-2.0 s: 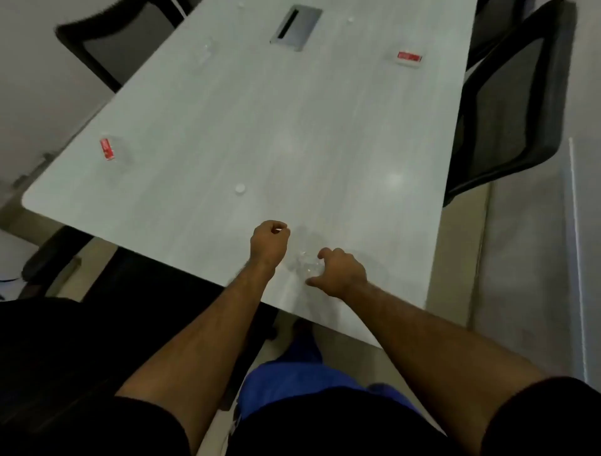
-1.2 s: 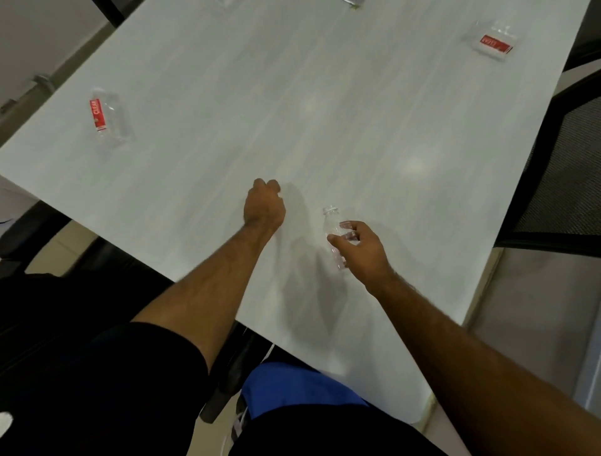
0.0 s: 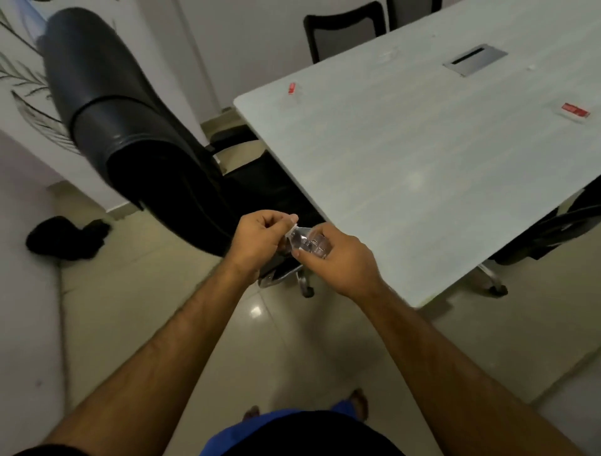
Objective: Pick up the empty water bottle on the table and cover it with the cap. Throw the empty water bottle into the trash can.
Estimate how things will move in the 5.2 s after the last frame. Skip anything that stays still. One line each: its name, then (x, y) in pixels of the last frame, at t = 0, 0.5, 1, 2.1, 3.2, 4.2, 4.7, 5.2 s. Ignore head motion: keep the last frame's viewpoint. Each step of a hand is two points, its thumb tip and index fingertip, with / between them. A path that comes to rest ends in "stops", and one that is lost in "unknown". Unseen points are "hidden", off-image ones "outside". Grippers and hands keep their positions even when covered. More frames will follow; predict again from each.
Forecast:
clear plastic bottle with red label: (313, 244) (9, 322) outside (91, 60) (248, 84) (115, 106) (6, 136) outside
small white bottle cap: (292, 228) (100, 237) outside (95, 42) (262, 79) (112, 111) outside outside
clear plastic bottle with red label: (294, 90) (294, 90) (294, 90) (294, 90) (292, 94) (143, 115) (20, 148) outside
left hand: (292, 217)/(296, 224) outside outside (100, 42)/(102, 41) (280, 86)/(294, 85) (133, 103)/(145, 112) (20, 138)/(9, 151) outside
right hand: (296, 249)/(308, 238) outside/(9, 321) outside (97, 45)/(88, 56) (254, 78)/(256, 84) (114, 105)/(120, 108) outside/(7, 142) outside

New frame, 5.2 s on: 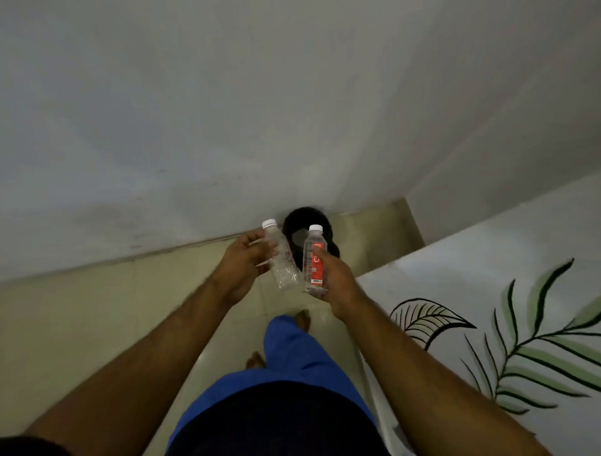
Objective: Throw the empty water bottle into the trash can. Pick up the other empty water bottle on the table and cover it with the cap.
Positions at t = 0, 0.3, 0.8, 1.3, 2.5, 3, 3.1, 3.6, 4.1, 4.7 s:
clear plastic bottle with red label: (316, 261) (332, 243) (317, 229) (311, 234) hidden hidden hidden hidden hidden hidden
small white bottle cap: (316, 228) (340, 217) (329, 219) (322, 227) hidden hidden hidden hidden hidden hidden
clear plastic bottle with red label: (281, 256) (309, 218) (315, 206) (310, 219) hidden hidden hidden hidden hidden hidden
left hand: (276, 246)/(275, 236) (309, 206)/(313, 217) (314, 212)/(315, 213) (312, 223)/(313, 224) outside unknown
right hand: (314, 251)/(310, 259) (335, 231)/(329, 240) (320, 226)/(318, 230) (314, 228)/(312, 235) outside unknown

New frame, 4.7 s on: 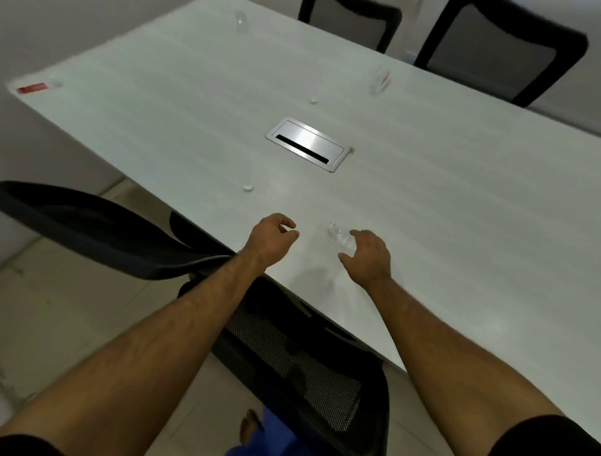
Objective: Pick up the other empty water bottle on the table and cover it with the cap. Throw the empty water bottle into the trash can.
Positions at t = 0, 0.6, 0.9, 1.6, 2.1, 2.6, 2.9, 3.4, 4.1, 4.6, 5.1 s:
clear plastic bottle with red label: (344, 239) (289, 205) (281, 206) (181, 170) outside outside (12, 75) (61, 92) (11, 117) outside outside
small white bottle cap: (248, 188) (248, 188) (227, 173) (159, 122) (77, 82) (18, 54) outside (47, 58) outside outside outside
clear plastic bottle with red label: (36, 87) (36, 87) (36, 87) (36, 87) (36, 87) (36, 87) (38, 84) (41, 80) (3, 85) outside outside
left hand: (296, 228)/(293, 226) (249, 181)/(240, 178) (251, 183)/(252, 182) (142, 114)/(158, 115) outside outside outside (34, 75)/(33, 74) outside outside outside
right hand: (341, 255)/(354, 235) (275, 203)/(292, 197) (263, 199)/(283, 197) (135, 147)/(161, 139) outside outside outside (36, 61)/(46, 77) outside outside outside

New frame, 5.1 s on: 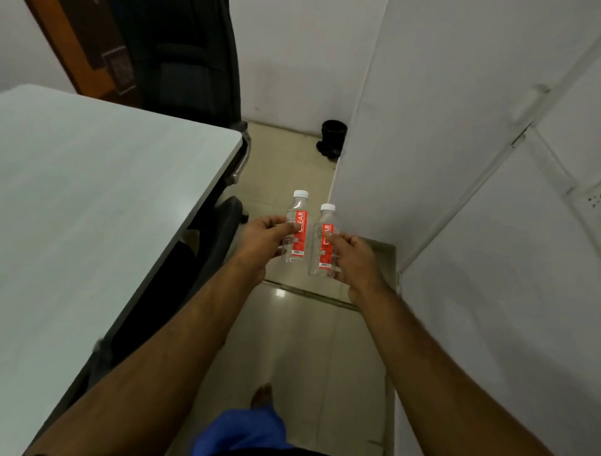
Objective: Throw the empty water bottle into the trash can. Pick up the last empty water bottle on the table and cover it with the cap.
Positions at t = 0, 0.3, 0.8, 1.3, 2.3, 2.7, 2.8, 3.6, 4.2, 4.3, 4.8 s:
clear plastic bottle with red label: (324, 242) (329, 167) (325, 95) (311, 69) (343, 70) (343, 98) (341, 107) hidden hidden hidden hidden
small white bottle cap: (328, 208) (332, 142) (327, 78) (313, 58) (349, 67) (349, 98) (347, 108) hidden hidden hidden hidden
clear plastic bottle with red label: (297, 228) (310, 157) (313, 86) (302, 65) (338, 69) (340, 100) (339, 110) hidden hidden hidden hidden
left hand: (297, 226)/(295, 225) (310, 147)/(308, 150) (314, 80)/(312, 83) (302, 59)/(301, 58) (340, 65)/(339, 67) (341, 97)/(341, 99) (338, 106)/(339, 109) (340, 89)/(342, 93) (301, 28)/(303, 32) (282, 19)/(283, 21) outside
right hand: (327, 232)/(327, 235) (330, 154)/(331, 161) (327, 87)/(328, 93) (311, 61)/(313, 68) (344, 69)/(343, 69) (343, 97)/(342, 97) (342, 107)/(339, 106) (341, 90)/(342, 91) (292, 31)/(293, 34) (272, 20)/(273, 23) outside

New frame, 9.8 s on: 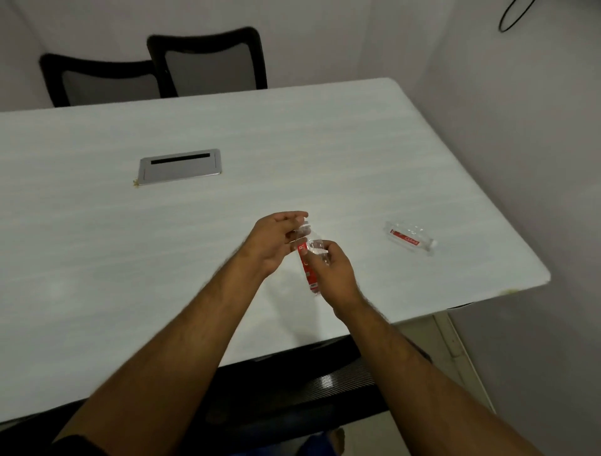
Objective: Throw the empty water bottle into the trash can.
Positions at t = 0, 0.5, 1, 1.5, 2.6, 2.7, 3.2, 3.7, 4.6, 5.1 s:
clear plastic bottle with red label: (313, 259) (343, 252) (346, 255) (424, 268) (295, 242) (239, 252) outside outside outside outside
small white bottle cap: (303, 221) (323, 231) (331, 221) (408, 230) (287, 206) (224, 211) outside hidden outside outside
clear plastic bottle with red label: (409, 237) (409, 237) (409, 237) (409, 237) (242, 234) (192, 250) outside hidden outside outside
left hand: (300, 223)/(306, 218) (326, 223)/(325, 224) (329, 217)/(328, 217) (415, 223)/(423, 223) (248, 225)/(232, 226) (173, 248)/(158, 244) outside unknown
right hand: (308, 246)/(311, 246) (328, 256)/(352, 231) (335, 238)/(344, 241) (434, 243)/(408, 253) (298, 226)/(289, 241) (227, 237)/(213, 257) outside unknown

